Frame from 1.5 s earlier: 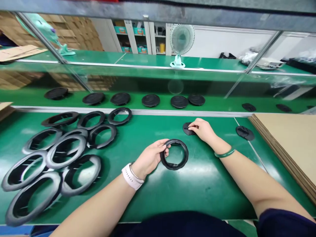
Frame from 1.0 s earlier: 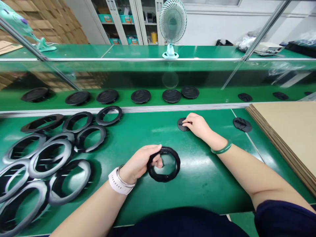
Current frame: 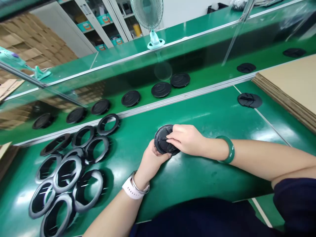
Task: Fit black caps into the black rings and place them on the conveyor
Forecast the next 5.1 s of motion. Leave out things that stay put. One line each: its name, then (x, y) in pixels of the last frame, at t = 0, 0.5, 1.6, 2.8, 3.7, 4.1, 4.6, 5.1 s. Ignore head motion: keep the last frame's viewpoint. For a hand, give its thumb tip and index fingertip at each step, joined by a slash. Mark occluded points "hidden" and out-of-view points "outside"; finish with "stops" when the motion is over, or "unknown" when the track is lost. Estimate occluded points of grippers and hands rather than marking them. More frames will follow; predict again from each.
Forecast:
black plastic ring: (167, 140) (167, 139) (168, 139) (166, 142) (181, 82) stops
black round cap: (167, 140) (168, 139) (168, 139) (166, 142) (181, 82) stops
left hand: (173, 154)/(164, 139) (172, 153)/(162, 138) (173, 153)/(162, 139) (167, 144)/(162, 136) (163, 141)/(159, 133) (169, 147)/(167, 138) (149, 138)/(148, 132) (103, 147)/(90, 140)
right hand: (168, 138)/(168, 139) (169, 141)/(170, 143) (170, 141)/(163, 133) (168, 131)/(172, 129) (185, 85)/(190, 76) (172, 93)/(169, 84) (172, 90)/(169, 88) (187, 112)/(184, 110)

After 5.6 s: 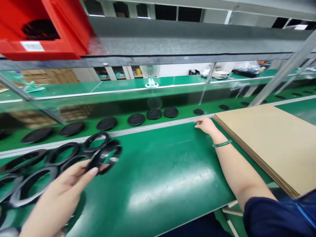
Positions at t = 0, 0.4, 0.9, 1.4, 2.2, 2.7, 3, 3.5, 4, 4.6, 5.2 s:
black plastic ring: (105, 158) (161, 162) stops
black round cap: (209, 130) (208, 129) (176, 138) (158, 155) (158, 158) (159, 160) stops
left hand: (99, 166)/(100, 161) (155, 159)/(158, 159) (154, 161)/(157, 158) (160, 169)/(157, 156) (161, 172)/(156, 158) (161, 174)/(157, 160) (161, 173)/(156, 159) (162, 173)/(155, 157) (159, 165)/(155, 157) (160, 170)/(154, 159) (160, 167)/(153, 157)
right hand: (196, 126)/(194, 123) (205, 130)/(207, 130) (176, 138)/(174, 137) (162, 152)/(160, 153) (163, 160)/(160, 162) (161, 160)/(160, 161) (162, 159)/(156, 156) (162, 151)/(162, 150) (161, 152)/(163, 151) (160, 159)/(155, 157) (163, 149)/(160, 147)

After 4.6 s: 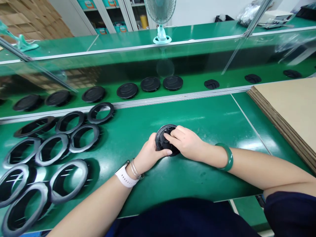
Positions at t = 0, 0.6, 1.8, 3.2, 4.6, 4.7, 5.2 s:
black plastic ring: (168, 140) (170, 139) (172, 141) (180, 78) stops
black round cap: (168, 140) (170, 139) (172, 141) (180, 77) stops
black plastic ring: (69, 180) (69, 180) (69, 180) (69, 180) (167, 140) (167, 142) (165, 144)
black round cap: (212, 84) (212, 84) (212, 84) (199, 85) (179, 114) (179, 113) (176, 113)
left hand: (170, 151)/(163, 138) (171, 149)/(163, 135) (168, 142)/(163, 135) (156, 142)/(156, 135) (155, 134)/(157, 139) (157, 137)/(160, 140) (161, 153)/(162, 141)
right hand: (171, 140)/(165, 136) (175, 128)/(172, 125) (173, 132)/(178, 129) (202, 86)/(202, 81) (180, 112)/(179, 111) stops

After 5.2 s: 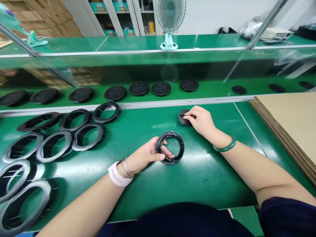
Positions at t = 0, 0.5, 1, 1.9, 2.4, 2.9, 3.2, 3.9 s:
black plastic ring: (170, 147) (166, 143) (168, 144) (167, 142) (168, 142) (167, 142) (168, 141) (166, 144)
black round cap: (184, 118) (167, 143) (169, 144) (166, 143) (167, 143) (167, 143) (168, 141) (164, 145)
left hand: (167, 156)/(166, 144) (168, 157)/(163, 137) (168, 158)/(163, 141) (168, 157)/(162, 141) (168, 157)/(162, 142) (169, 156)/(162, 141) (169, 156)/(161, 138) (165, 145)/(161, 139)
right hand: (185, 116)/(185, 118) (170, 142)/(169, 143) (170, 146)/(170, 148) (171, 145)/(171, 147) (171, 143)/(165, 138) (167, 141)/(166, 139) (172, 131)/(170, 129) (167, 144)/(167, 133)

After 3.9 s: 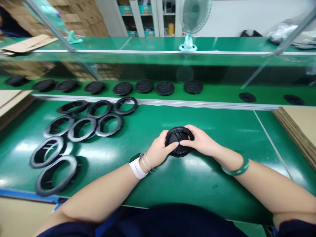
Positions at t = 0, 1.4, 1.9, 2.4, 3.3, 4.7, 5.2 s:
black plastic ring: (179, 142) (216, 109) (213, 110) (212, 109) (210, 107) (202, 89) (202, 89)
black round cap: (179, 142) (216, 109) (213, 110) (212, 109) (210, 107) (202, 88) (202, 88)
black plastic ring: (73, 107) (73, 107) (73, 107) (73, 107) (111, 132) (126, 124) (130, 119)
black round cap: (247, 97) (247, 97) (247, 97) (247, 97) (247, 97) (230, 97) (229, 98)
black plastic ring: (59, 126) (59, 126) (59, 126) (59, 126) (132, 150) stops
black plastic ring: (48, 151) (48, 151) (99, 132) (179, 111) stops
black plastic ring: (57, 174) (57, 174) (95, 162) (157, 123) stops
left hand: (178, 143)/(174, 136) (122, 140)/(113, 122) (114, 143)/(111, 127) (134, 115)/(135, 103) (139, 135)/(138, 129) (139, 130)/(134, 125) (137, 128)/(135, 125)
right hand: (180, 142)/(181, 132) (215, 104)/(215, 102) (213, 105)/(212, 103) (213, 108)/(211, 102) (212, 106)/(210, 101) (231, 98)/(230, 96) (230, 98)/(232, 98)

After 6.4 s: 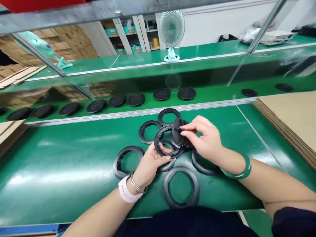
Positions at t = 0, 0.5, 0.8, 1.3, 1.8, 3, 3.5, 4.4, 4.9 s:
black plastic ring: (169, 142) (168, 146) (169, 146) (169, 147) (168, 145) (169, 150) (211, 100) (203, 93) (203, 93)
black round cap: (179, 134) (171, 144) (171, 145) (170, 146) (170, 145) (169, 150) (211, 100) (203, 92) (203, 92)
black plastic ring: (181, 188) (181, 188) (181, 188) (181, 188) (181, 188) (181, 188) (184, 186) (182, 167) (186, 173)
black round cap: (249, 93) (249, 93) (249, 93) (249, 93) (249, 93) (249, 93) (249, 93) (249, 93) (229, 89)
left hand: (172, 157)/(165, 147) (174, 160)/(165, 142) (173, 160)/(165, 142) (172, 161)/(166, 145) (173, 160)/(165, 143) (166, 153)/(161, 144) (178, 209)/(185, 194) (183, 178)/(186, 169) (180, 191)/(184, 174)
right hand: (184, 129)/(182, 129) (175, 147)/(172, 146) (176, 147)/(173, 149) (175, 147)/(169, 145) (174, 143)/(170, 138) (172, 151)/(172, 139) (213, 98)/(214, 97) (221, 95)/(216, 89) (231, 91)/(230, 91)

